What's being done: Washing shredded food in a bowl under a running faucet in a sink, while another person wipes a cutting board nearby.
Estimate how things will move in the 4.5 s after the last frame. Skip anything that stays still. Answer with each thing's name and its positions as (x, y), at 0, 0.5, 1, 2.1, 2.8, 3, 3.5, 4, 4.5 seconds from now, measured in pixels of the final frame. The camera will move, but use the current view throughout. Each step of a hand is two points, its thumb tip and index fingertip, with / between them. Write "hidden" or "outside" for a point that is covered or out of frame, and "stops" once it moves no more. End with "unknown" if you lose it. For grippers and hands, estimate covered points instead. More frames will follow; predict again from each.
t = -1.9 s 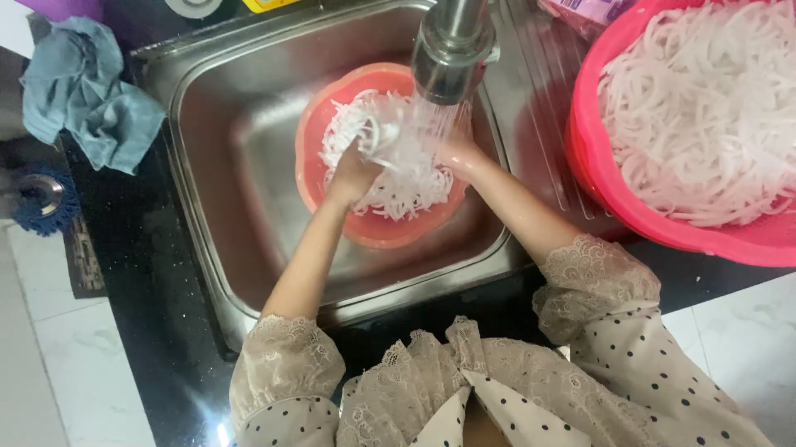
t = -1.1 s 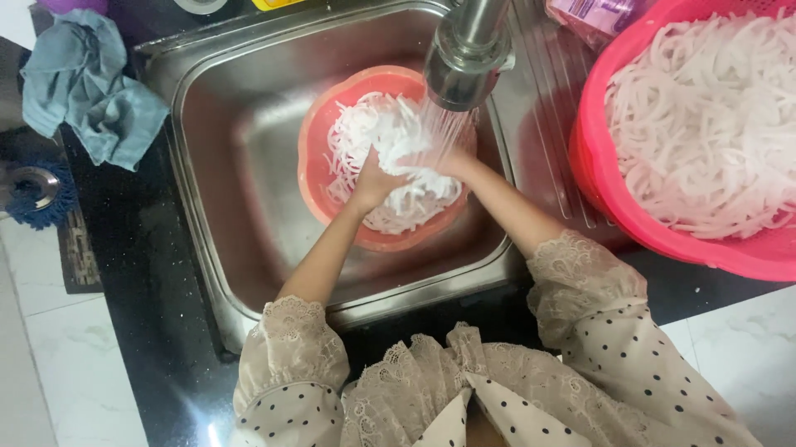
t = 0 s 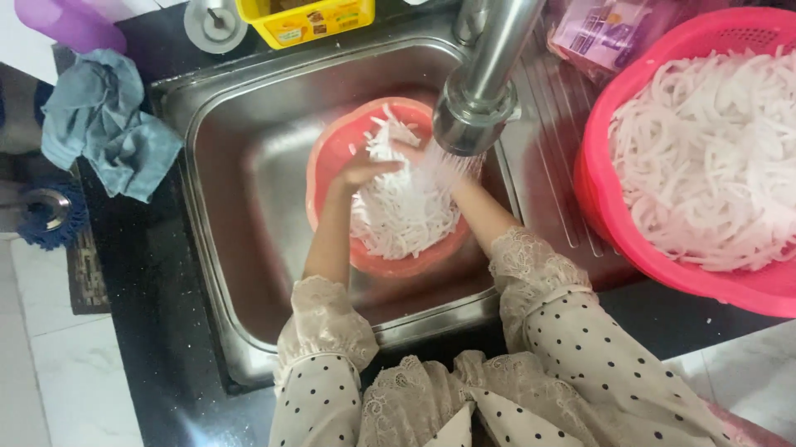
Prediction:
small batch of white shredded food: (400, 192) (405, 199) (402, 198) (391, 194) (404, 220) (404, 220) (404, 220) (404, 220) (404, 201)
left hand: (406, 165)/(372, 145) (405, 199)/(399, 167) (427, 191)/(410, 162) (395, 231)/(393, 207) (434, 160)/(438, 169) (428, 168)/(428, 154) (405, 102)/(450, 113) (396, 137)/(464, 152) (405, 238)/(378, 164)
right hand: (392, 154)/(408, 140) (426, 180)/(419, 159) (408, 192)/(414, 157) (404, 233)/(421, 196) (428, 164)/(433, 169) (420, 191)/(429, 195) (458, 130)/(416, 145) (479, 114)/(419, 130) (432, 245)/(431, 214)

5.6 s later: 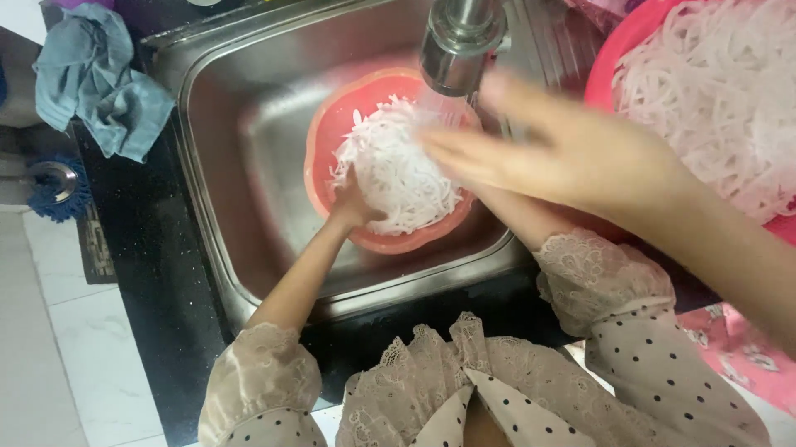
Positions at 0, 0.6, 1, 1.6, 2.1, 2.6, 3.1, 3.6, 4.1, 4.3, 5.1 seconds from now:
small batch of white shredded food: (396, 168) (397, 166) (394, 154) (395, 147) (395, 149) (394, 149) (394, 154) (396, 154) (395, 157) (393, 154) (411, 158)
left hand: (388, 219)/(345, 162) (423, 173)/(389, 136) (382, 157)/(381, 133) (404, 238)/(378, 172) (417, 200)/(376, 168) (378, 178)/(368, 145) (376, 176)/(389, 148) (377, 171)/(390, 153) (395, 195)/(397, 151) (398, 205)/(408, 178) (410, 170)/(423, 144)
right hand: (527, 102)/(425, 135) (446, 123)/(429, 127) (409, 141)/(419, 103) (393, 175)/(425, 150) (383, 183)/(412, 167) (412, 158)/(409, 139) (413, 145)/(415, 113) (398, 181)/(394, 140) (415, 197)/(415, 148) (430, 195)/(432, 147) (449, 159)/(448, 159)

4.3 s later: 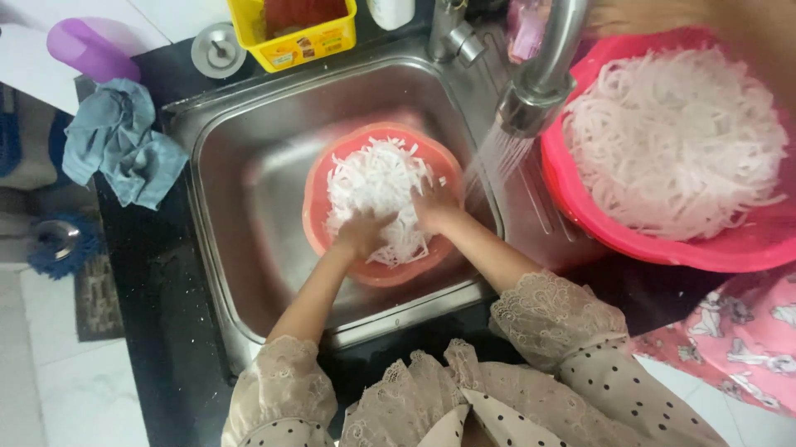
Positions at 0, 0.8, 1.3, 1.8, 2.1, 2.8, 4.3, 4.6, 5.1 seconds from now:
small batch of white shredded food: (379, 195) (396, 198) (387, 202) stops
steel faucet spout with spray head: (539, 88) (539, 88) (539, 88) (539, 88) (539, 88) (541, 84) (425, 91) (376, 75) (420, 91)
left hand: (386, 241)/(394, 216) (396, 209)/(407, 186) (382, 237)/(337, 193) (391, 222)/(362, 184) (369, 209)/(373, 186) (358, 213)/(373, 214) (385, 173)/(392, 168) (385, 170)/(393, 158) (390, 230)/(377, 173)
right hand: (414, 230)/(415, 188) (429, 198)/(430, 198) (379, 206)/(417, 174) (377, 203)/(388, 171) (378, 194)/(367, 173) (506, 152)/(502, 119) (454, 126)/(452, 110) (395, 96)/(399, 56) (388, 162)/(385, 138)

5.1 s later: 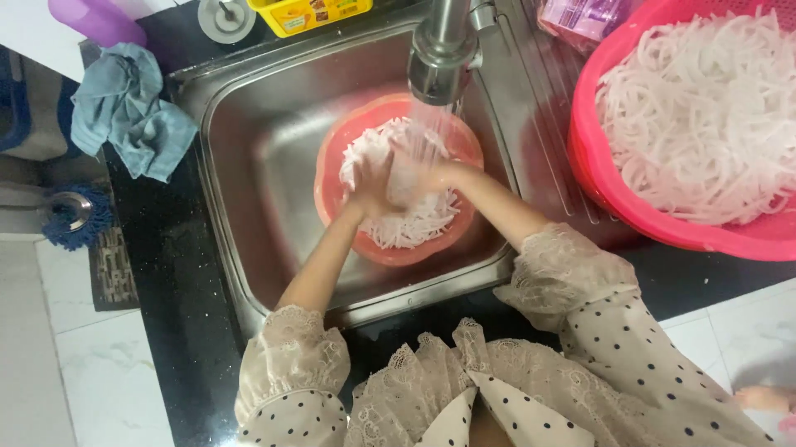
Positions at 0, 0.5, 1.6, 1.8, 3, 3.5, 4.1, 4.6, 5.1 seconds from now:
small batch of white shredded food: (399, 184) (399, 183) (396, 182) (396, 181) (392, 175) (389, 166) (392, 173) stops
left hand: (404, 209)/(392, 150) (409, 188)/(388, 160) (420, 209)/(379, 173) (410, 200)/(377, 156) (423, 237)/(374, 190) (385, 179)/(369, 166) (404, 197)/(370, 165) (398, 194)/(379, 158) (374, 199)/(375, 168)
right hand: (404, 139)/(401, 113) (405, 181)/(426, 151) (407, 193)/(418, 170) (405, 182)/(415, 157) (389, 202)/(413, 195) (420, 177)/(423, 161) (405, 156)/(405, 160) (408, 182)/(406, 161) (408, 173)/(403, 151)

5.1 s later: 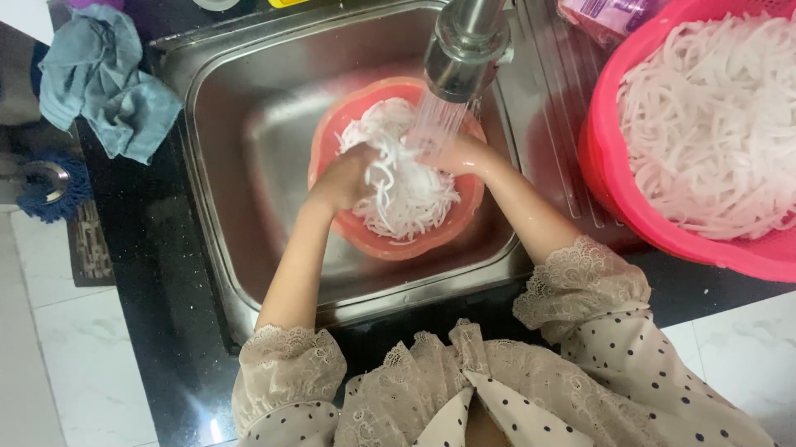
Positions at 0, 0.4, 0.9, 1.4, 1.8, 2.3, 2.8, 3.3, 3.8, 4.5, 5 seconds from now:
small batch of white shredded food: (397, 170) (401, 170) (409, 194) (406, 179) (405, 182) (399, 180) (399, 173) (398, 177) (393, 164) stops
left hand: (378, 191)/(380, 158) (384, 138)/(366, 125) (427, 173)/(402, 119) (406, 171)/(393, 144) (388, 207)/(359, 160) (408, 210)/(377, 163) (382, 185)/(378, 162) (395, 247)/(366, 178) (417, 214)/(379, 175) (376, 174)/(350, 141) (410, 191)/(376, 156)
right hand: (416, 166)/(411, 140) (413, 131)/(404, 120) (406, 148)/(406, 127) (416, 166)/(419, 151) (420, 151)/(436, 137) (396, 182)/(413, 158) (415, 166)/(415, 147) (415, 186)/(450, 157) (405, 191)/(437, 167) (434, 145)/(436, 123) (400, 170)/(402, 167)

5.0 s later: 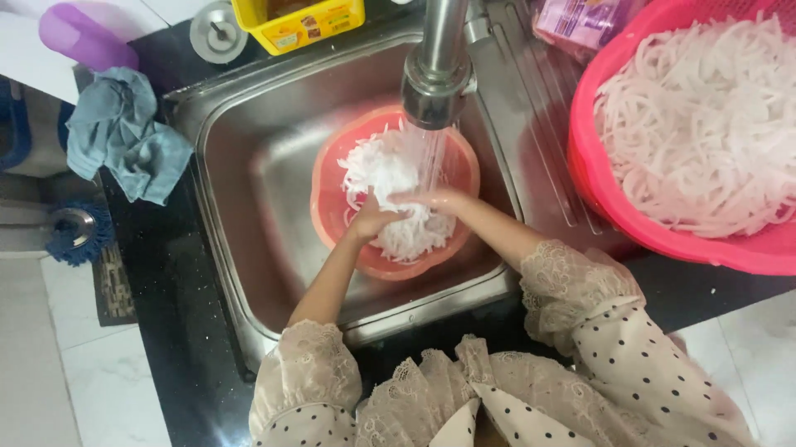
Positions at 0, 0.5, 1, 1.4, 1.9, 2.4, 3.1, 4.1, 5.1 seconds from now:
small batch of white shredded food: (397, 189) (396, 190) (398, 193) (403, 202) (398, 208) (393, 202) (396, 219) stops
left hand: (411, 213)/(377, 181) (377, 209)/(378, 179) (352, 181)/(349, 171) (393, 176)/(370, 161) (382, 238)/(388, 210) (408, 213)/(403, 208) (431, 182)/(429, 181) (424, 155)/(423, 159) (387, 185)/(390, 158)
right hand: (399, 194)/(402, 190) (422, 185)/(413, 173) (417, 161)/(430, 136) (381, 157)/(389, 156) (416, 229)/(399, 197) (426, 232)/(411, 200) (414, 154)/(408, 162) (411, 186)/(416, 176) (406, 211)/(414, 190)

